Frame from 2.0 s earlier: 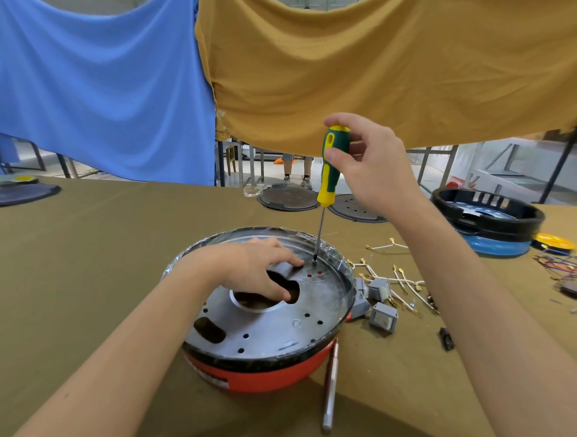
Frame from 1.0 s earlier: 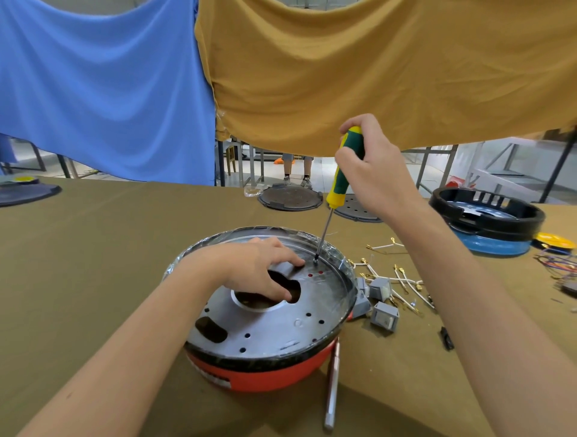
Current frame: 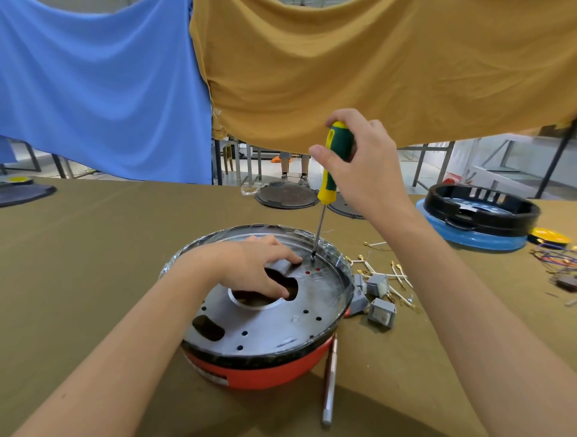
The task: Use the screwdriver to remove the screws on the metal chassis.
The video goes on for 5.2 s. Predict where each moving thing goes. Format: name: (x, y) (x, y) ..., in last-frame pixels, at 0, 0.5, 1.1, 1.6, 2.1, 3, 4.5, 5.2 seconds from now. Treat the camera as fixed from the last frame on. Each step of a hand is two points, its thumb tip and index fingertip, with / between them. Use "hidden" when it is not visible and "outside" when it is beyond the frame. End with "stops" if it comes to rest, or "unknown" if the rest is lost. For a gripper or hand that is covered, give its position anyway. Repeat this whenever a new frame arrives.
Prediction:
green and yellow screwdriver: (330, 183) (338, 183) (334, 183) (339, 183) (347, 185) (339, 183) (344, 182) (367, 168)
small screw: (312, 259) (312, 260) (312, 260) (313, 259) (314, 259) (314, 258) (316, 253) (307, 233)
left hand: (292, 290)/(305, 257) (291, 290)/(305, 257) (292, 291)/(305, 257) (291, 290)/(305, 256) (291, 291)/(305, 256) (292, 290)/(306, 257) (317, 254)/(312, 256) (292, 234)/(292, 237)
right hand: (313, 142)/(324, 120) (343, 137)/(340, 111) (321, 137)/(329, 123) (337, 133)/(342, 113) (354, 139)/(350, 121) (333, 132)/(337, 126) (363, 134)/(350, 110) (401, 116)/(407, 104)

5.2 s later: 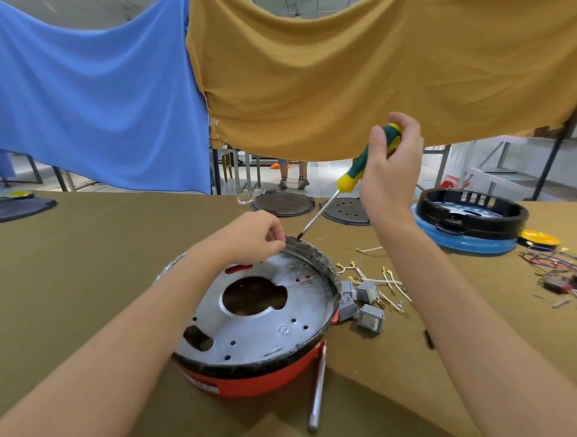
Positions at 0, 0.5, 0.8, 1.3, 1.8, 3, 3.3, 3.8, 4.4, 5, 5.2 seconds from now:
green and yellow screwdriver: (352, 178) (353, 270) (376, 317) (454, 355) (439, 317) (384, 260) (382, 260) (374, 252) (343, 227) (315, 226) (310, 230)
round metal chassis with red base: (249, 310) (249, 310) (249, 310) (243, 308) (237, 337) (235, 342) (227, 344) (232, 339) (232, 321) stops
small screw: (295, 242) (287, 227) (315, 249) hidden hidden hidden hidden hidden hidden hidden hidden
left hand: (283, 242)/(282, 245) (290, 226)/(293, 233) (316, 246)/(321, 258) (317, 313)/(296, 298) (285, 359)/(279, 314) (291, 341)/(259, 339) (244, 369)/(237, 348) (267, 362)/(247, 291) (253, 339)/(269, 281) stops
right hand: (381, 129)/(387, 116) (288, 225)/(299, 220) (313, 251)/(319, 253) (398, 304)/(396, 304) (424, 271)/(419, 263) (438, 230)/(420, 233) (441, 227)/(424, 225) (415, 204)/(412, 203) (358, 162)/(350, 158) (318, 153)/(309, 155) (311, 157)/(303, 161)

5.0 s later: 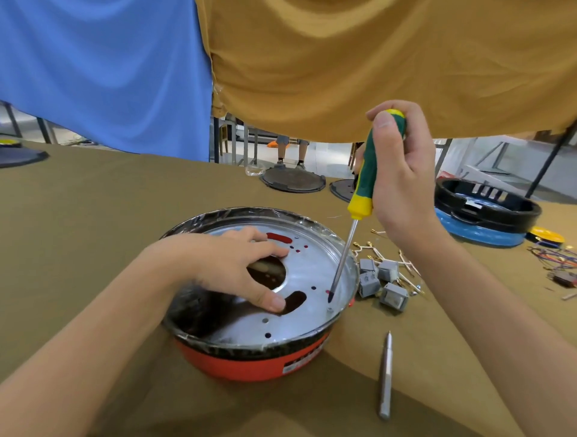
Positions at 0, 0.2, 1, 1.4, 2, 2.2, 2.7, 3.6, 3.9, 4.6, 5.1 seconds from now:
green and yellow screwdriver: (362, 196) (356, 200) (361, 201) (363, 201) (362, 205) (358, 203) (364, 205) (373, 208) stops
right hand: (379, 115)/(369, 117) (370, 120)/(360, 123) (375, 121)/(368, 122) (377, 121)/(369, 122) (367, 115)/(363, 117) (345, 125)/(357, 128) (369, 131)/(365, 118) (378, 152)/(375, 144) (384, 158)/(378, 127) (369, 147)/(378, 122) (375, 150)/(381, 128)

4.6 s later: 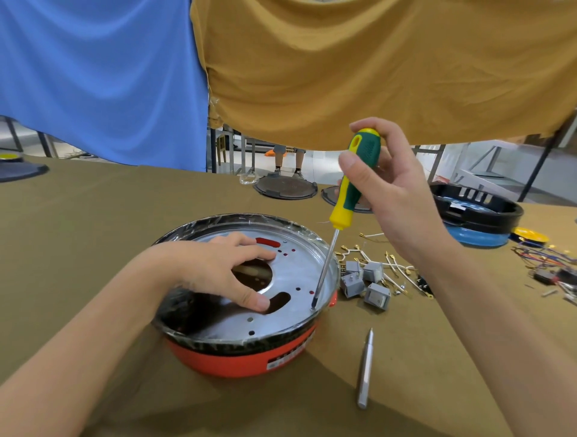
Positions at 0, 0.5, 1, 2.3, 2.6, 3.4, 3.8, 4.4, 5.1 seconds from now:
green and yellow screwdriver: (343, 209) (345, 210) (347, 212) (353, 212) (353, 213) (326, 208) (339, 207) (343, 211) (339, 208)
right hand: (341, 156)/(349, 133) (346, 158)/(351, 138) (352, 160)/(348, 156) (369, 159)/(362, 154) (366, 160)/(359, 153) (310, 144)/(321, 148) (325, 161)/(325, 156) (345, 177)/(322, 147) (316, 153)/(336, 149)

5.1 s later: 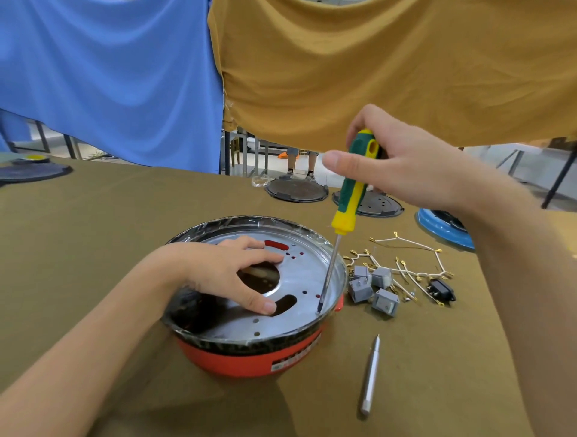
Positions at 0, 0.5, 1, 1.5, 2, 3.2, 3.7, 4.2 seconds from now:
green and yellow screwdriver: (346, 214) (348, 214) (352, 217) (344, 215) (349, 216) (339, 214) (338, 213) (321, 214)
right hand: (323, 158)/(344, 154) (328, 167)/(341, 162) (348, 181)/(339, 158) (340, 187)/(332, 155) (342, 183)/(339, 158) (327, 167)/(317, 148) (302, 142)/(329, 155) (293, 113)/(299, 143)

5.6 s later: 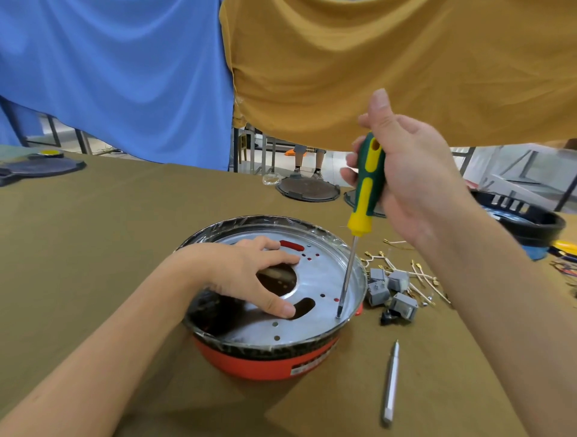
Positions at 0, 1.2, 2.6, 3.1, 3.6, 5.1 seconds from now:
right hand: (377, 91)/(354, 126) (371, 147)/(353, 147) (336, 166)/(350, 152) (366, 171)/(353, 152) (372, 171)/(347, 138) (355, 163)/(364, 158)

